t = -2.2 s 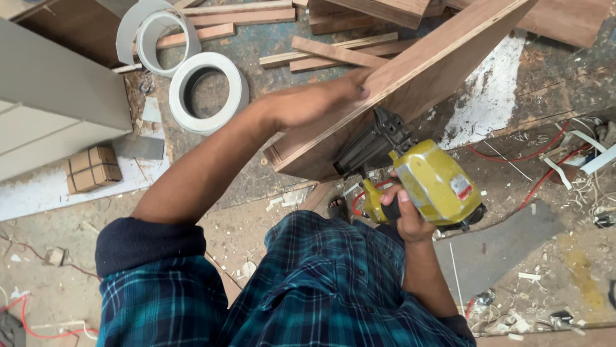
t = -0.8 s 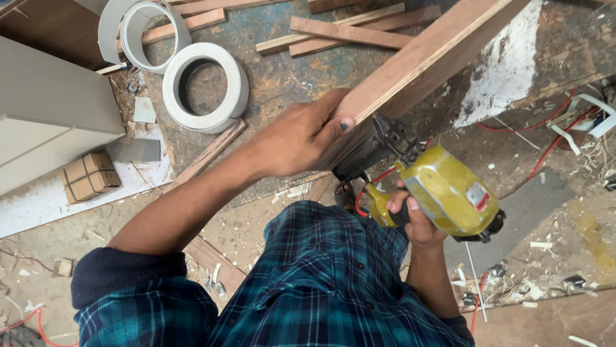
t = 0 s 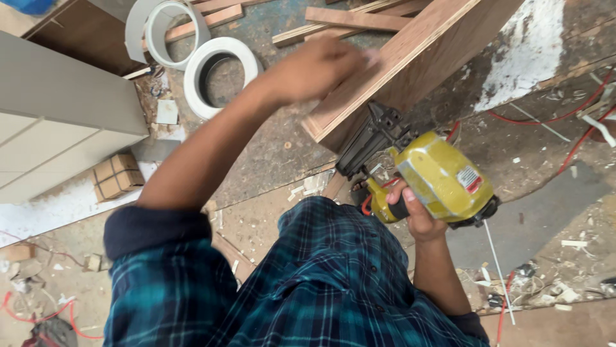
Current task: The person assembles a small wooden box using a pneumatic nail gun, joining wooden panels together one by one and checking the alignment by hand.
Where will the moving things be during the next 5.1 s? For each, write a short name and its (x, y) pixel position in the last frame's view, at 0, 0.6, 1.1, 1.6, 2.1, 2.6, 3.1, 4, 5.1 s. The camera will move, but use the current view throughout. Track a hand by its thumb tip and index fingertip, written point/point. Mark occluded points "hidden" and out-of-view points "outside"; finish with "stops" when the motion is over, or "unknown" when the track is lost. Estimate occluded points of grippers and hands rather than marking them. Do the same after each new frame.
yellow pneumatic nail gun: (424, 172) (427, 168) (430, 171) (422, 180) (422, 183) (506, 217) (516, 201) (502, 194) (503, 202)
shallow plywood box: (404, 63) (412, 70) (404, 73) (403, 78) (388, 65) (368, 47) (328, 32) (301, 40) (265, 138)
left hand: (373, 63)/(369, 72) (409, 62)/(402, 71) (416, 55)/(409, 41) (422, 52)/(423, 53) unknown
right hand: (410, 192)/(409, 170) (412, 186)/(411, 162) (413, 190)/(414, 168) (407, 198)/(411, 171) (404, 202)/(403, 176) (490, 229)/(500, 207) (501, 220)/(517, 195) (484, 210)/(498, 177) (501, 222)/(500, 207)

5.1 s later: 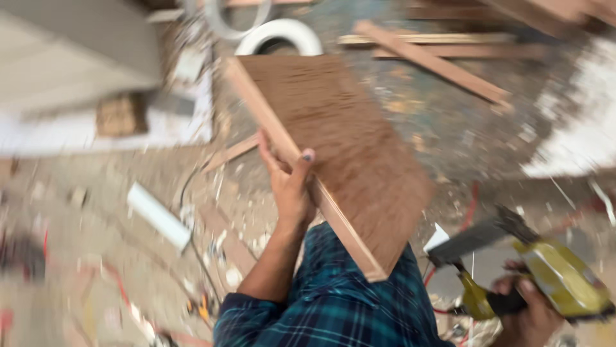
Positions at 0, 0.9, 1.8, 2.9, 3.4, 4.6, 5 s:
yellow pneumatic nail gun: (529, 270) (593, 142) (547, 131) stops
shallow plywood box: (332, 154) (417, 273) (365, 167) (354, 144) (358, 145) (378, 106) (381, 102)
narrow plywood strip: (433, 64) (433, 64) (414, 93) (399, 101) (407, 105) (397, 85) (404, 84)
left hand: (306, 157)/(257, 128) (329, 300)/(332, 264) (328, 215)/(330, 207) (388, 86)/(366, 74) (425, 147)/(430, 122) (415, 111)/(445, 89) (447, 128)/(460, 104)
right hand: (524, 289)/(525, 273) (565, 157)/(589, 135) (450, 144)/(457, 134) (456, 166)/(463, 160) (456, 170)/(468, 161) (479, 147)/(508, 121) (478, 155)/(509, 127)

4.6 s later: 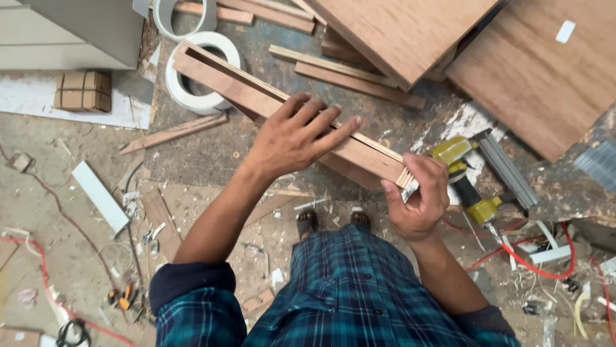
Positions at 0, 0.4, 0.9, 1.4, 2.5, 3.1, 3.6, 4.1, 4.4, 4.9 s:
shallow plywood box: (294, 120) (299, 116) (289, 113) (282, 114) (293, 121) (294, 117) (297, 115) (302, 115) (301, 117) (305, 120)
narrow plywood strip: (298, 104) (340, 95) (325, 88) (302, 97) (303, 116) (320, 105) (329, 92) (351, 89) (360, 92) (366, 94)
left hand: (333, 132)/(358, 115) (361, 153)/(375, 132) (361, 150)/(366, 131) (361, 156)/(361, 137) (368, 168)/(374, 140) (367, 159)/(374, 138) stops
right hand: (382, 178)/(407, 158) (381, 185)/(407, 163) (379, 182)/(404, 164) (379, 177)/(395, 162) (387, 184)/(415, 166) (390, 181)/(404, 165) (386, 184)/(411, 168) (393, 182)/(409, 167) (393, 183)/(417, 166) (392, 183)/(425, 164)

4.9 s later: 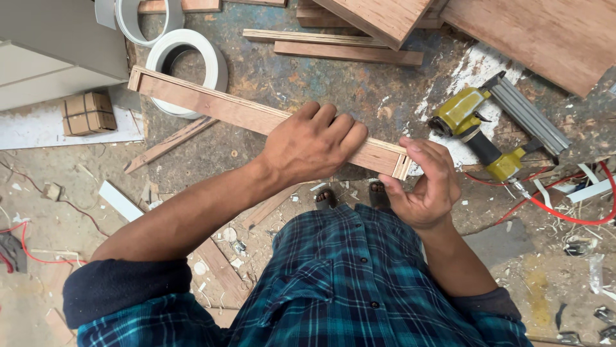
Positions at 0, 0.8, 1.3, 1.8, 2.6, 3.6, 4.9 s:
yellow pneumatic nail gun: (489, 127) (489, 127) (502, 129) (507, 202) (504, 210) (512, 226) (278, 273)
shallow plywood box: (268, 122) (269, 124) (268, 128) (275, 127) (277, 124) (267, 240) (218, 144)
narrow plywood strip: (271, 111) (270, 113) (274, 117) (284, 115) (285, 113) (255, 247) (188, 179)
left hand: (351, 144)/(349, 128) (353, 145)/(347, 134) (355, 145)/(346, 138) (355, 142)/(348, 134) (355, 136)/(349, 130) (230, 257)/(192, 241) (197, 206)/(176, 173)
right hand: (378, 173)/(411, 145) (448, 166)/(468, 138) (490, 162)/(514, 144) (502, 220)/(517, 183) (492, 228)/(496, 190) (518, 236)/(516, 214) (277, 294)/(277, 283)

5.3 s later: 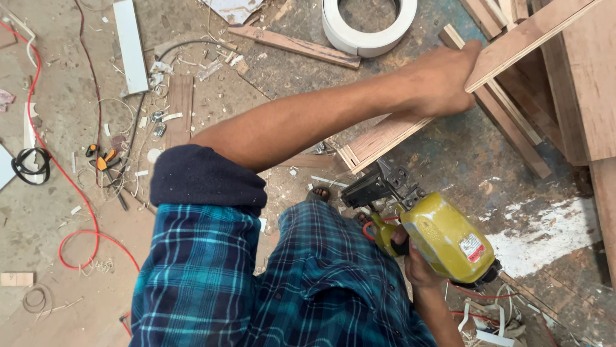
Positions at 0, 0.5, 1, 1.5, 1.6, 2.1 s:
yellow pneumatic nail gun: (433, 229) (442, 223) (442, 218) (567, 305) (577, 303) (573, 267)
shallow plywood box: (472, 77) (467, 84) (466, 85) (443, 128) (427, 149) (452, 156)
left hand: (465, 94)/(466, 60) (469, 89)/(470, 50) (469, 95)/(471, 54) (407, 165)/(391, 126) (397, 188)/(379, 159) (378, 165)/(363, 159)
right hand: (413, 235)/(410, 221) (422, 230)/(413, 219) (426, 227)/(422, 215) (573, 322)/(555, 312) (587, 327)/(570, 323) (572, 282)/(586, 268)

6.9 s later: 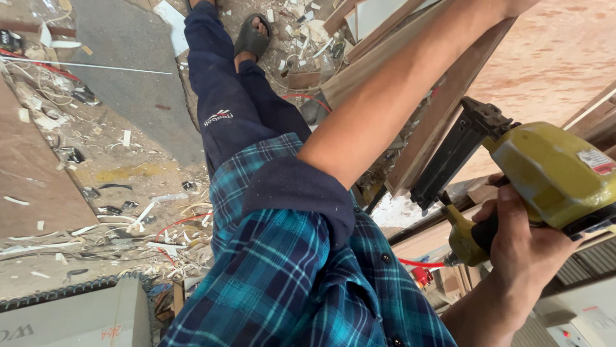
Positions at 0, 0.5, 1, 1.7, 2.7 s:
yellow pneumatic nail gun: (525, 178) (519, 182) (510, 188) (524, 181) (554, 164)
shallow plywood box: (534, 67) (528, 75) (522, 82) (536, 70) (561, 62)
right hand: (508, 187)/(538, 165) (501, 190)/(530, 171) (492, 194)/(515, 174) (500, 190)/(517, 174) (532, 174)/(549, 156)

